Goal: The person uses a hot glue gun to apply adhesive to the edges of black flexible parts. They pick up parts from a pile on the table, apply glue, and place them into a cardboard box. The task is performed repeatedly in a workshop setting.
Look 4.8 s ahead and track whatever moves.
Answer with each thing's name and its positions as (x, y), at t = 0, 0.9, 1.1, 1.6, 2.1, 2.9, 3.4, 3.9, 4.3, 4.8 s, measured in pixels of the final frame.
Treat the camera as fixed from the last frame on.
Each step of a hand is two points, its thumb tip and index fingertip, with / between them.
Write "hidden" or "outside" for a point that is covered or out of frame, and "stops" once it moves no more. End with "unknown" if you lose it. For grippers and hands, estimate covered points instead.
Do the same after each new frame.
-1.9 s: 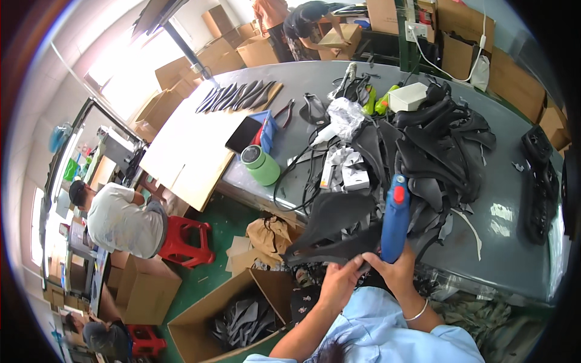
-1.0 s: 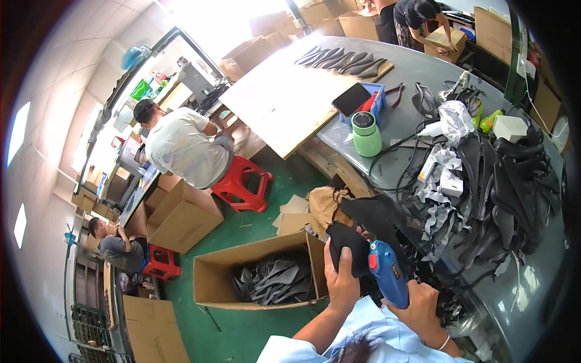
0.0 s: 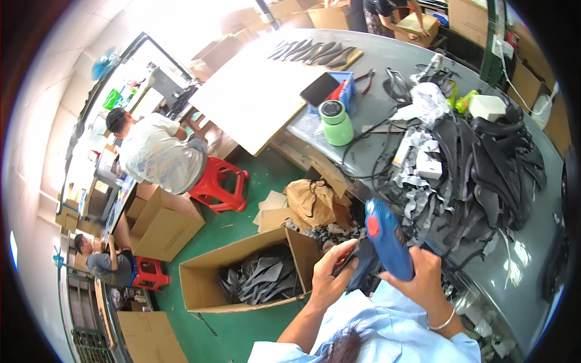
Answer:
blue handheld power tool with red switch: (389, 240) (390, 238) (372, 264) (371, 267) (373, 268) (367, 272) (363, 278) (362, 280) (369, 260) (373, 267)
black forked saddle cover: (361, 263) (310, 262) (292, 264) (286, 269) (278, 256) (268, 260) (291, 232) (313, 260) (326, 250) (299, 281)
left hand: (354, 261)/(353, 243) (323, 250)/(339, 223) (298, 256)/(310, 221) (305, 251)/(312, 227) (322, 242)/(320, 224) (324, 246)/(320, 229) (334, 255)/(341, 241) (358, 263)/(359, 249) (342, 270)/(359, 232) (315, 244)/(309, 228)
right hand: (384, 275)/(405, 262) (376, 283)/(405, 269) (368, 301)/(396, 287) (370, 301)/(396, 288) (372, 301)/(400, 286) (368, 303)/(395, 290) (370, 305)/(391, 293) (365, 317)/(389, 300) (371, 296)/(386, 280) (381, 294)/(399, 286)

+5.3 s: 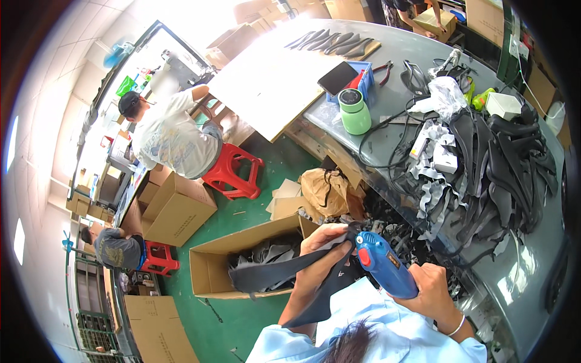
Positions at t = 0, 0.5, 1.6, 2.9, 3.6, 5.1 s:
blue handheld power tool with red switch: (385, 265) (385, 274) (374, 268) (374, 265) (388, 251) (392, 249)
black forked saddle cover: (300, 274) (274, 254) (306, 248) (320, 255) (348, 278) (316, 240)
left hand: (349, 245)/(349, 229) (336, 253)/(342, 241) (301, 230)/(296, 210) (341, 244)/(338, 224) (367, 282)/(375, 267) (315, 254)/(323, 233)
right hand: (395, 290)/(412, 284) (399, 295)/(413, 288) (387, 294)/(400, 285) (385, 289)/(403, 285) (386, 285)/(405, 271) (386, 283)/(413, 272)

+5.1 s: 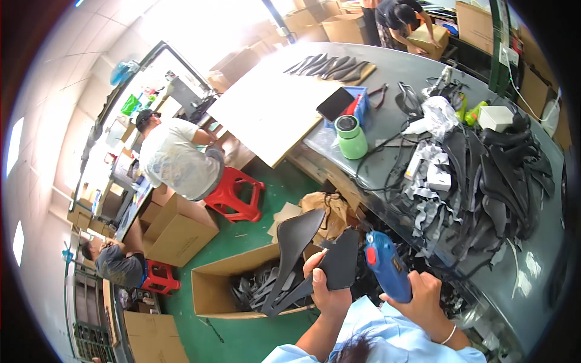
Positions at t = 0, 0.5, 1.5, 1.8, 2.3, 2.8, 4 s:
blue handheld power tool with red switch: (388, 267) (383, 275) (380, 287) (394, 275) (399, 274) (411, 272) (456, 190)
black forked saddle cover: (315, 260) (309, 268) (296, 249) (299, 246) hidden hidden hidden
left hand: (314, 273)/(322, 254) (319, 285)/(320, 265) (326, 265)/(329, 252) (293, 254)/(292, 252) (303, 292)/(306, 292) (432, 197)/(432, 199) (398, 237)/(395, 233)
right hand: (384, 298)/(409, 287) (383, 305)/(406, 295) (389, 307)/(406, 302) (392, 302)/(413, 294) (393, 304)/(415, 293) (399, 297)/(420, 292) (440, 212)/(453, 214)

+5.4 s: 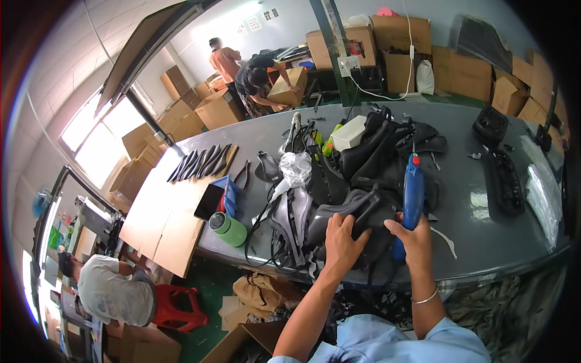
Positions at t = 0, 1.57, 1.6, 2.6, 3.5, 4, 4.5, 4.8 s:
blue handheld power tool with red switch: (412, 194) (320, 269) (317, 273) (298, 331) (300, 269) (298, 276) (296, 332) (298, 332)
black forked saddle cover: (354, 216) (305, 317) (307, 319) (251, 312) (301, 327) (270, 338) (233, 355) (239, 360)
left hand: (367, 232)/(353, 224) (284, 315)/(276, 302) (290, 317)/(285, 305) (254, 353)/(250, 318) (272, 336)/(278, 323) (263, 331)/(272, 307) (230, 359)/(222, 327) (239, 357)/(232, 328)
right hand: (389, 223)/(400, 213) (333, 302)/(333, 284) (333, 305)/(331, 285) (314, 357)/(330, 337) (308, 309)/(311, 291) (303, 320)/(315, 303) (314, 358)/(331, 336) (314, 359)/(331, 336)

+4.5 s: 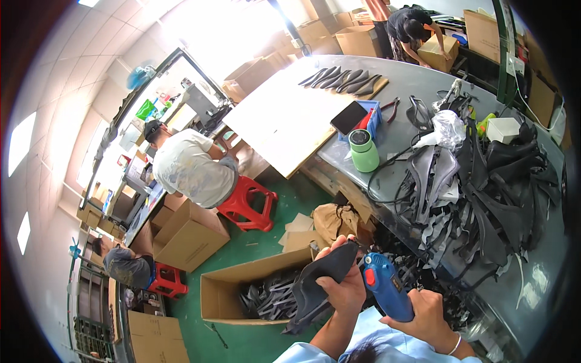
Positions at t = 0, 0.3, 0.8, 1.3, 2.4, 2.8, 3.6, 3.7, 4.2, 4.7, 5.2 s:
blue handheld power tool with red switch: (386, 286) (388, 287) (392, 289) (389, 291) (385, 293) (380, 296) (411, 267) (396, 272) (392, 285) (389, 289) (397, 291)
black forked saddle cover: (320, 281) (321, 289) (301, 274) (291, 277) (298, 251) (324, 251) (352, 273) (358, 269) (319, 289) (320, 291) (304, 282)
left hand: (315, 285)/(326, 246) (325, 287)/(335, 251) (314, 266)/(337, 247) (337, 265)/(339, 247) (352, 267)/(356, 254) (364, 276)/(370, 260) (384, 308)/(393, 283) (380, 296)/(396, 259) (339, 246)/(332, 234) (350, 259)/(344, 245) (356, 269)/(358, 258)
right hand: (382, 322)/(411, 308) (382, 322)/(412, 308) (390, 320)/(417, 309) (388, 320)/(415, 308) (387, 321)/(413, 310) (381, 329)/(407, 314) (393, 311)/(416, 294) (393, 310)/(411, 294) (393, 315)/(414, 304) (397, 316)/(413, 306) (407, 318)/(421, 306)

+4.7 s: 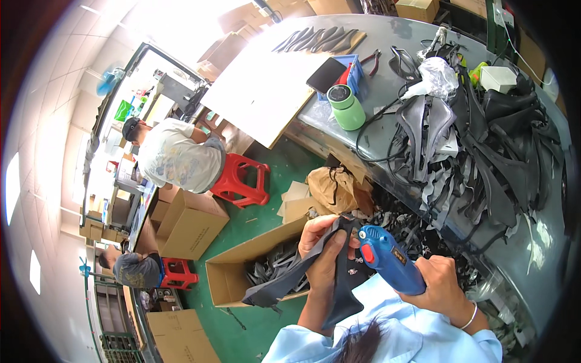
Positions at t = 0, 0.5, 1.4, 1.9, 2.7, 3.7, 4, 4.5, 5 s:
blue handheld power tool with red switch: (390, 260) (400, 261) (390, 274) (387, 268) (428, 220) (389, 269) (388, 265) (386, 261) (384, 262)
black forked saddle cover: (311, 273) (293, 265) (280, 258) (292, 241) (348, 250) (312, 253) (318, 257) (328, 260) (327, 256)
left hand: (341, 233)/(332, 217) (349, 244)/(351, 230) (358, 254)/(368, 240) (364, 253)/(367, 224) (363, 239)/(364, 214) (301, 230)/(290, 211) (317, 241)/(301, 221) (334, 246)/(316, 227) (341, 242)/(337, 222)
right hand: (403, 289)/(419, 277) (414, 290)/(427, 277) (408, 298)/(423, 286) (403, 292)/(416, 283) (417, 262)/(429, 248) (401, 294)/(414, 284) (396, 293)/(413, 284) (394, 289)/(410, 281) (395, 286)/(413, 280)

